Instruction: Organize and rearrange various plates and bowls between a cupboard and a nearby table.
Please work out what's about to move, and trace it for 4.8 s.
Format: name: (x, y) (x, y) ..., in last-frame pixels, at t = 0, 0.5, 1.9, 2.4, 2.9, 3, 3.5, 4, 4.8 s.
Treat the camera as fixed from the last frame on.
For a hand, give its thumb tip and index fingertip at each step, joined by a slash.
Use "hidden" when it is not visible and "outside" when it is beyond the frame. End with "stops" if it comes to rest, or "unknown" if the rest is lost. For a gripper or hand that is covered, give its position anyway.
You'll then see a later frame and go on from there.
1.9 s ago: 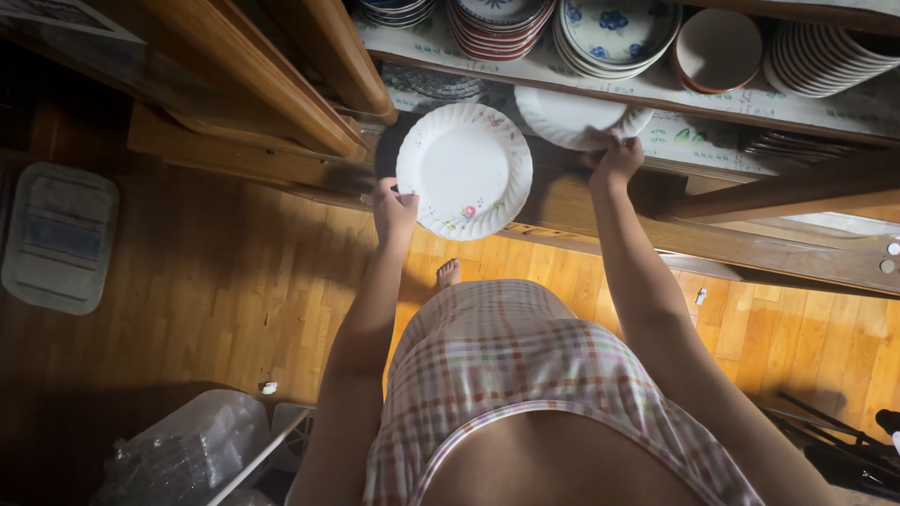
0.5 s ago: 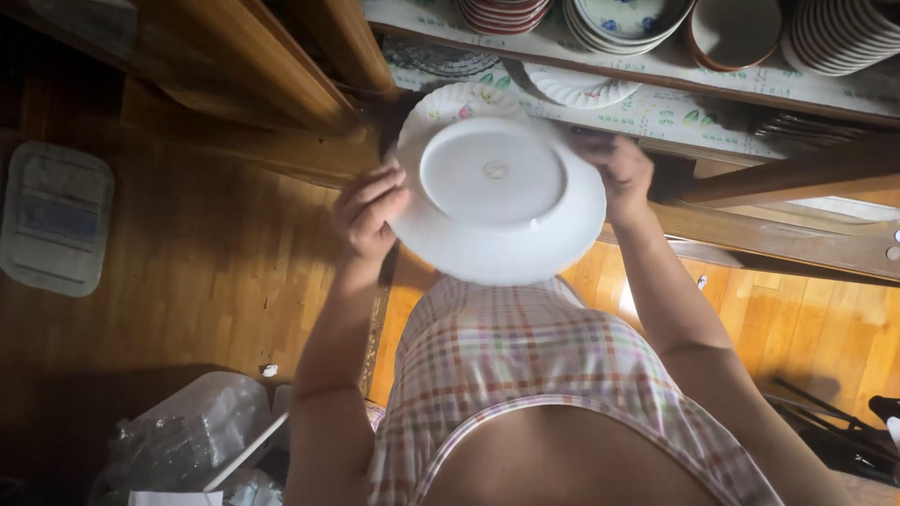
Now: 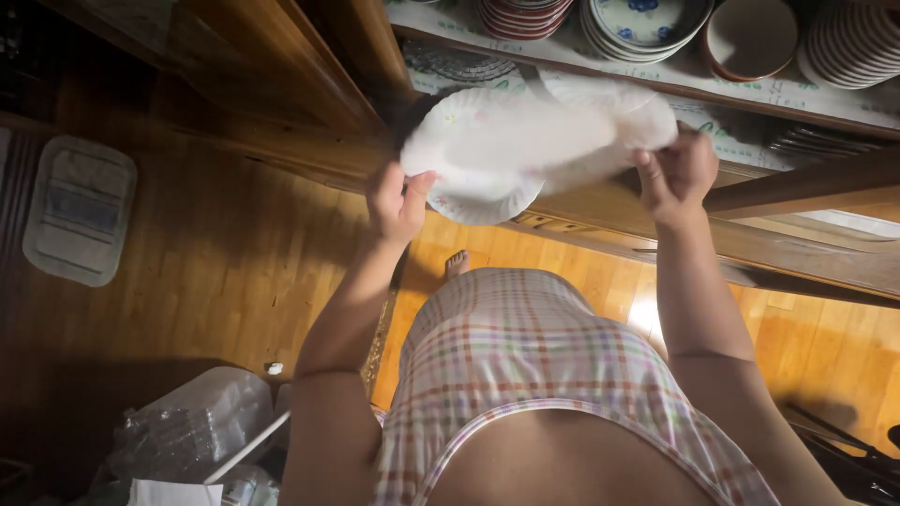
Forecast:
white floral scalloped plate: (537, 136) (524, 150) (592, 77) (606, 85) (606, 85) (606, 85) (606, 85) (606, 85) hidden
white floral scalloped plate: (481, 200) hidden (482, 157) (485, 160) (546, 177) (553, 173) (561, 124) (548, 176) (610, 104)
white floral scalloped plate: hidden hidden hidden hidden (441, 114) (441, 114) (441, 114) (441, 114) (481, 156)
left hand: (433, 175)/(427, 171) (445, 182)/(448, 178) (434, 174)/(417, 173) (434, 179)/(424, 178) (451, 159)/(464, 146) (465, 155)/(471, 144) (463, 167)/(461, 162) (475, 179)/(476, 180) (441, 160)/(424, 164)
right hand: (641, 148)/(657, 139) (611, 176)/(617, 154) (626, 116)/(634, 108) (592, 129)/(591, 133) (625, 150)/(631, 150) (639, 141)/(648, 151) (636, 150)/(655, 140) (623, 182)/(626, 176) (651, 125)/(650, 119)

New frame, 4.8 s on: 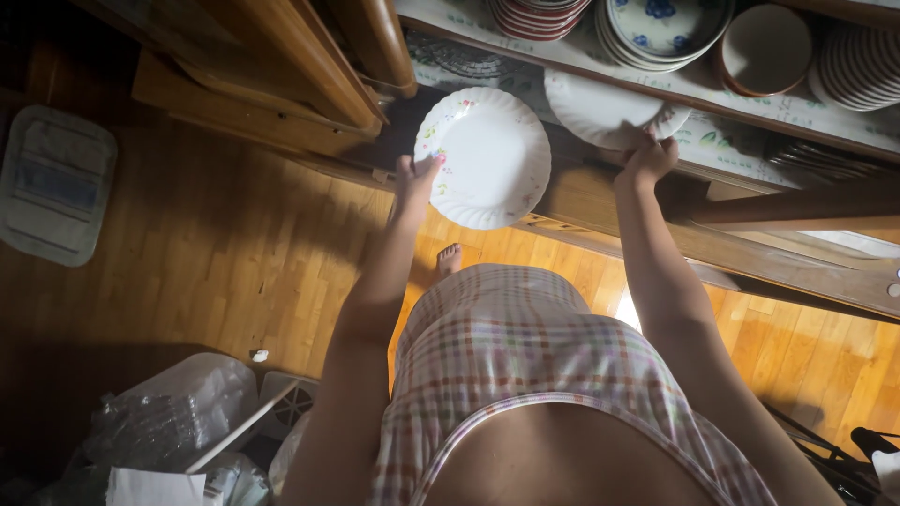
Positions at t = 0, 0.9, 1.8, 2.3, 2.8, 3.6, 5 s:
white floral scalloped plate: (482, 157) (531, 148) (559, 200) (602, 157) (607, 100) (609, 92) hidden
left hand: (440, 157)/(422, 159) (439, 173)/(427, 160) (469, 178)/(465, 165) (530, 164)/(528, 152) (552, 95)/(542, 89) (586, 91)/(590, 78) (620, 487)/(625, 475)
right hand: (653, 132)/(653, 126) (576, 191)/(574, 184) (622, 186)/(631, 175) (645, 184)/(647, 171) (653, 118)/(663, 104) (639, 102)/(633, 96) outside

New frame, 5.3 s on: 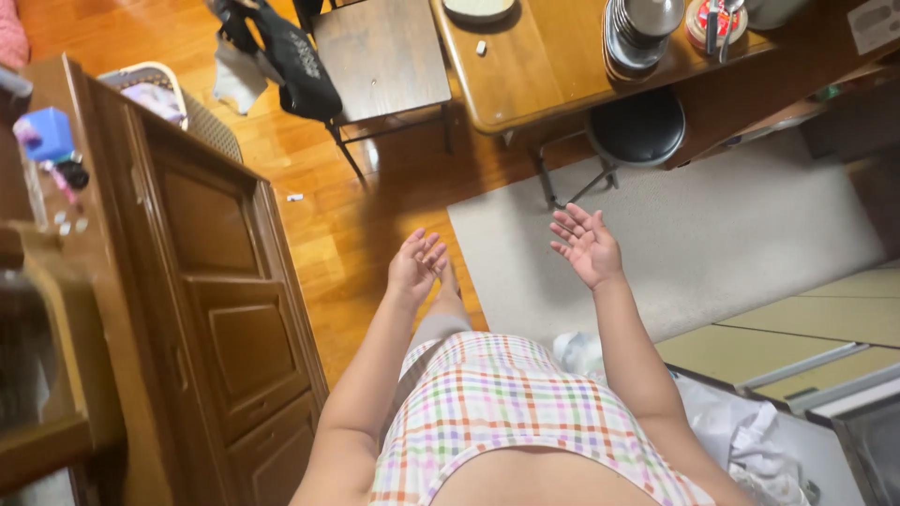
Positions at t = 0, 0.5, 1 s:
left hand: (420, 241)/(421, 229) (471, 18)/(475, 19) outside
right hand: (600, 211)/(568, 206) (638, 90)/(613, 95) (658, 57)/(629, 87)

